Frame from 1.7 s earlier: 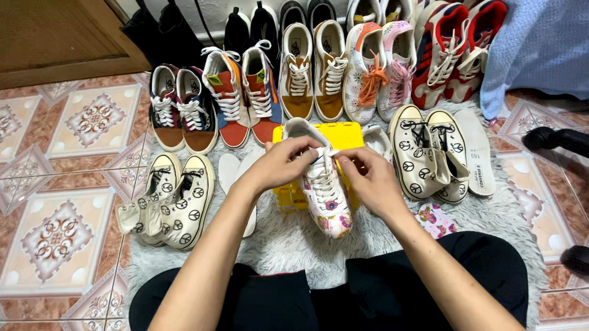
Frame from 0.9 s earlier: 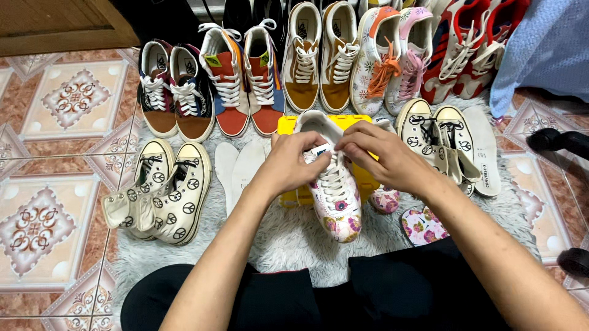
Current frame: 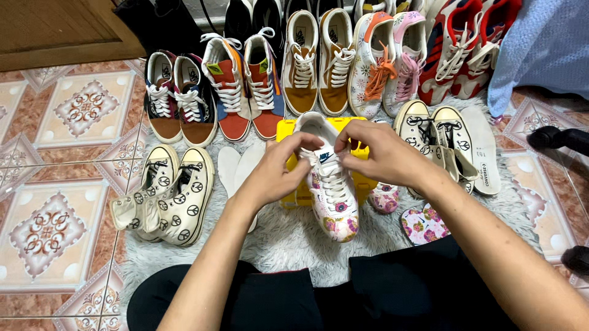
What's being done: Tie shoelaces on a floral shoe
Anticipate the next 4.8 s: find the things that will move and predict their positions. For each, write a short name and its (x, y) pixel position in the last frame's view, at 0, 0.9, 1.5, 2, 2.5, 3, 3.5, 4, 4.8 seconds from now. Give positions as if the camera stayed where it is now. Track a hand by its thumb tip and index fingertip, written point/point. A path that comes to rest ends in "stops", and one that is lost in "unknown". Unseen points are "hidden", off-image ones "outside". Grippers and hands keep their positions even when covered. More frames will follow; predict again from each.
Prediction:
white floral sneaker with white laces: (329, 180) (329, 184) (331, 191) (340, 188) (341, 189) (342, 204) (342, 188) (347, 190) (341, 191)
left hand: (308, 161)/(322, 143) (321, 178)/(316, 150) (341, 176)/(333, 157) (327, 177)/(325, 158) (323, 184)/(315, 165) (336, 191)/(327, 181) (330, 175)/(325, 171) (333, 170)/(332, 162) (322, 162)/(323, 167)
right hand: (341, 160)/(343, 151) (341, 154)/(344, 156) (341, 159)/(342, 159) (340, 150)/(343, 150) (353, 147)/(360, 154) (340, 172)/(346, 173) (346, 168)/(352, 164) (350, 164)/(350, 158) (336, 168)/(342, 165)

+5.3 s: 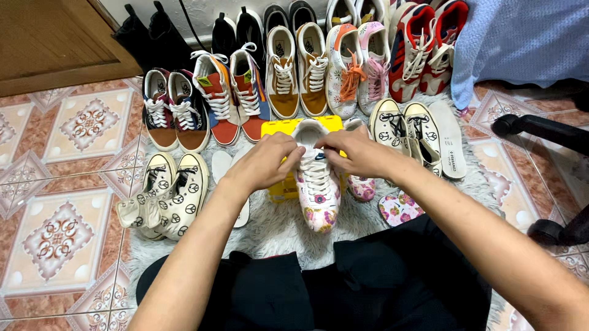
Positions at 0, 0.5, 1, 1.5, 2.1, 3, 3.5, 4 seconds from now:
white floral sneaker with white laces: (316, 177) (315, 178) (311, 178) (307, 172) (307, 174) (308, 172) (314, 148) (299, 141)
left hand: (304, 151)/(294, 165) (302, 154)/(294, 164) (297, 172)/(293, 162) (292, 171)/(282, 158) (286, 172)/(281, 165) (297, 135)/(296, 149) (303, 145)/(303, 156) (261, 155)/(287, 128)
right hand: (324, 151)/(318, 149) (333, 166)/(325, 148) (331, 172)/(332, 160) (324, 175)/(332, 153) (326, 174)/(330, 156) (320, 173)/(322, 149) (334, 160)/(362, 125) (329, 119)/(324, 101)

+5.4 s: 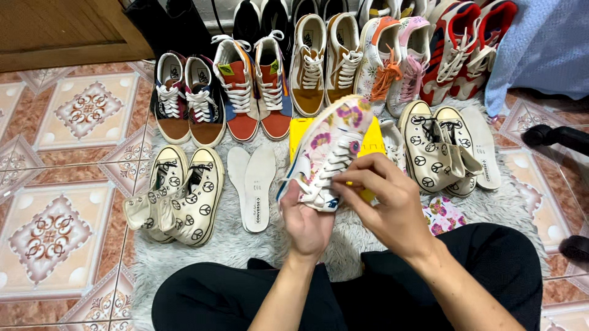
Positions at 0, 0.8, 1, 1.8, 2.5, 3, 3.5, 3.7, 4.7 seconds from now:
white floral sneaker with white laces: (327, 154) (324, 161) (319, 155) (332, 160) (329, 164) (324, 166) (319, 168) (321, 165) (328, 159)
left hand: (290, 174)/(317, 144) (287, 166)/(325, 144) (276, 167)/(305, 139) (347, 192)/(338, 167) (348, 188)/(338, 160) (347, 183)/(338, 159) (350, 186)/(344, 181) (326, 161)/(342, 168) (325, 190)/(326, 159)
right hand: (338, 183)/(336, 179) (339, 166)/(331, 160) (349, 174)/(344, 170) (353, 177)/(352, 179) (355, 177)/(350, 171) (354, 168)/(345, 167) (346, 165)/(346, 162) (351, 156)/(348, 158) (346, 176)/(342, 175)

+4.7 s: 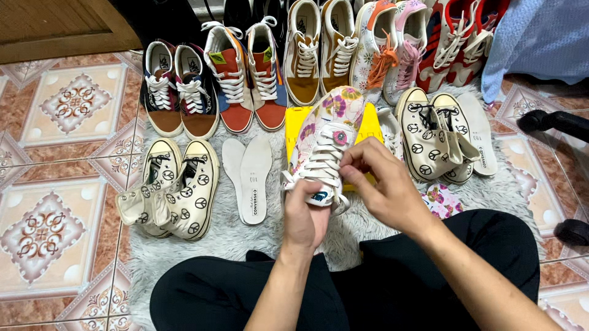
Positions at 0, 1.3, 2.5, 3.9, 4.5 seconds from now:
left hand: (323, 180)/(323, 149) (273, 165)/(310, 132) (305, 171)/(314, 140) (308, 199)/(300, 143) (305, 200)/(293, 143)
right hand: (344, 165)/(340, 164) (357, 185)/(353, 193) (355, 159)/(347, 158) (346, 178)/(341, 176) (340, 187)/(343, 184)

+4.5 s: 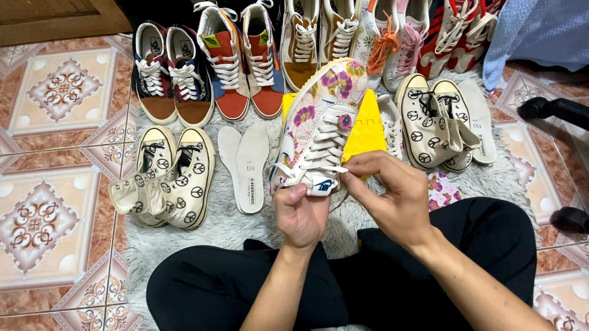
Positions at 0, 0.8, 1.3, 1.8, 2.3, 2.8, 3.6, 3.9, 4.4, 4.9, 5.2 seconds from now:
white floral sneaker with white laces: (319, 131) (321, 132) (315, 131) (318, 150) (315, 136) (315, 133) (302, 142) (298, 142) (298, 130) (313, 126) (313, 129)
left hand: (304, 188)/(292, 130) (295, 173)/(298, 125) (287, 178)/(289, 128) (297, 176)/(318, 134) (274, 172)/(294, 133) (269, 176)/(288, 128) (284, 197)/(290, 148) (317, 177)/(286, 147) (329, 167)/(291, 134) (345, 173)/(309, 134) (333, 187)/(306, 151)
right hand: (341, 174)/(344, 171) (356, 158)/(351, 152) (338, 185)/(335, 181) (348, 180)/(344, 185) (335, 198)/(331, 192) (345, 177)/(329, 180) (337, 192)/(331, 180) (336, 176)/(346, 169) (341, 168)/(361, 198) (348, 176)/(374, 215) (349, 178)/(367, 212)

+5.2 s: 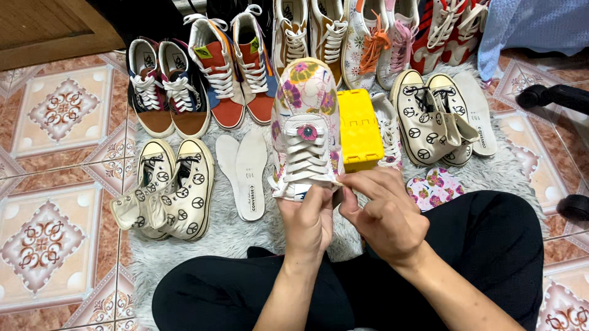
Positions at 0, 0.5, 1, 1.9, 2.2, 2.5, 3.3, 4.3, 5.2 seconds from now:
white floral sneaker with white laces: (305, 134) (301, 134) (323, 137) (360, 172) (365, 173) (353, 170) (309, 136) (308, 139) (309, 154)
left hand: (330, 190)/(300, 156) (287, 188)/(288, 141) (343, 179)/(334, 142) (317, 170)/(352, 158) (334, 187)/(358, 168) (311, 173)/(342, 148) (268, 158)/(289, 130) (309, 158)/(306, 134) (322, 153)/(294, 137)
right hand: (341, 183)/(362, 216) (338, 178)/(337, 176) (349, 183)/(346, 187) (323, 163)/(326, 163) (316, 150)/(317, 150) (330, 147)/(332, 138) (350, 205)/(350, 214) (330, 175)/(329, 170) (338, 150)/(339, 145)

